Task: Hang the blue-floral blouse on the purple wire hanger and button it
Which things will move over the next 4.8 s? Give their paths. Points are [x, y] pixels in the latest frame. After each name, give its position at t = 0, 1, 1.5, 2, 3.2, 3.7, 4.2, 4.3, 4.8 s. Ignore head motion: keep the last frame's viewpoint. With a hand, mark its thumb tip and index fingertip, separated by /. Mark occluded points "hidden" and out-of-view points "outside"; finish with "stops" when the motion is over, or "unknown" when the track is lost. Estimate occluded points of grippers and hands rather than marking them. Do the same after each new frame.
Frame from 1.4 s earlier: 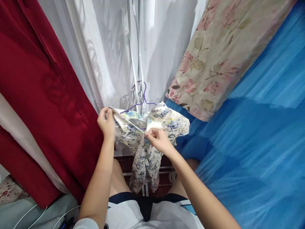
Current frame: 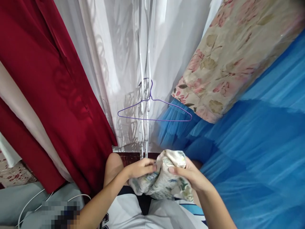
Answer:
blue-floral white blouse: [164, 178] [142, 147] [154, 144] [153, 145] hidden hidden [140, 142] [142, 141] [143, 145]
purple wire hanger: [152, 105] [152, 105] [152, 105] [152, 105] hidden hidden [133, 112] stops
left hand: [157, 168]/[160, 169] [127, 114]/[131, 109] [121, 112]/[121, 109] [115, 118]/[117, 118] unknown
right hand: [170, 168]/[164, 159] [160, 134]/[160, 120] unknown

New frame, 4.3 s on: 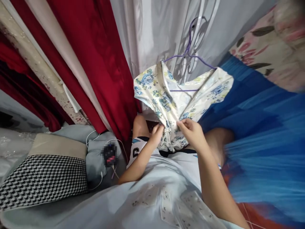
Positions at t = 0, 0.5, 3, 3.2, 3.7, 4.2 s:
blue-floral white blouse: [176, 105] [178, 108] [186, 115] [188, 118] [185, 137] [197, 117]
left hand: [162, 123]/[165, 122] [181, 130]/[180, 127] [160, 99]/[161, 105] [180, 105]/[179, 109] [185, 130]/[192, 118] [163, 108]/[164, 112]
right hand: [177, 123]/[180, 127] [179, 127]/[180, 134] [179, 117]/[182, 121] [178, 126]/[177, 122] [199, 119]/[194, 120] [234, 77]/[231, 76]

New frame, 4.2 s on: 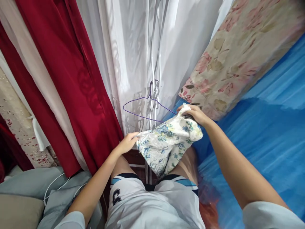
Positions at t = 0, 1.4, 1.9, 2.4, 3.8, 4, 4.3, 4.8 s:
blue-floral white blouse: [167, 143] [151, 131] [122, 161] [157, 133] [155, 139] [157, 137] [161, 138] [159, 133]
purple wire hanger: [150, 103] [144, 92] [128, 122] [173, 93] [163, 102] stops
left hand: [140, 138]/[142, 141] [130, 101]/[128, 102] [148, 104]/[154, 113] [127, 110]/[137, 109] [134, 139]/[133, 136] [136, 141]/[135, 139] [150, 152]/[144, 145] [158, 162]/[165, 156]
right hand: [181, 113]/[180, 112] [179, 96]/[178, 100] [155, 142]/[156, 118] [188, 120]/[194, 109] unknown

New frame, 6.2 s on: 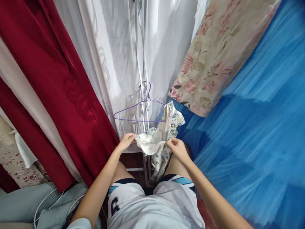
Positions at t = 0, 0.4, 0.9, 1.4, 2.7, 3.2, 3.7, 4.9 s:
blue-floral white blouse: [162, 137] [168, 142] [162, 157] [140, 143] [153, 142] [147, 142] [151, 136] hidden
left hand: [138, 134]/[137, 138] [164, 134]/[168, 129] [143, 150]/[141, 151] [122, 115]/[125, 113] [121, 113]/[123, 111] [119, 112]/[121, 109] [112, 115]/[113, 116] unknown
right hand: [167, 142]/[169, 146] [158, 146]/[155, 144] [173, 135]/[179, 137] [158, 124]/[154, 122] unknown

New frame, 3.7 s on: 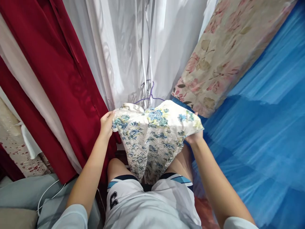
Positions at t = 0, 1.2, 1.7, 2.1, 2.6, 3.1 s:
blue-floral white blouse: [152, 135] hidden [145, 143] [141, 141] [145, 138] [146, 135]
purple wire hanger: [151, 100] hidden [143, 103] stops
right hand: [201, 109]/[182, 112] [169, 198]/[154, 185] [153, 155]/[153, 159] [150, 153]/[153, 161] [145, 148]/[148, 156] [146, 105]/[146, 110]

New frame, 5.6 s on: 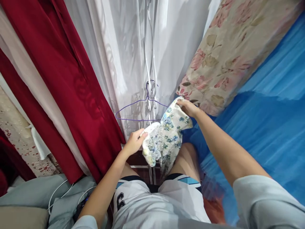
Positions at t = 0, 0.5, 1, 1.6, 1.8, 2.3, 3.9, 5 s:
blue-floral white blouse: [166, 137] [150, 137] [147, 137] [146, 151] [121, 170] [154, 138] [154, 138] [156, 134]
purple wire hanger: [147, 106] [147, 106] [147, 106] [126, 115] [127, 131] [171, 96] [161, 100] [161, 100]
left hand: [147, 135]/[145, 139] [116, 119]/[118, 120] [126, 104]/[125, 102] [128, 107]/[130, 114] [138, 109]/[146, 120] [127, 117]/[141, 116] [138, 147]/[137, 144] [162, 158]/[163, 158]

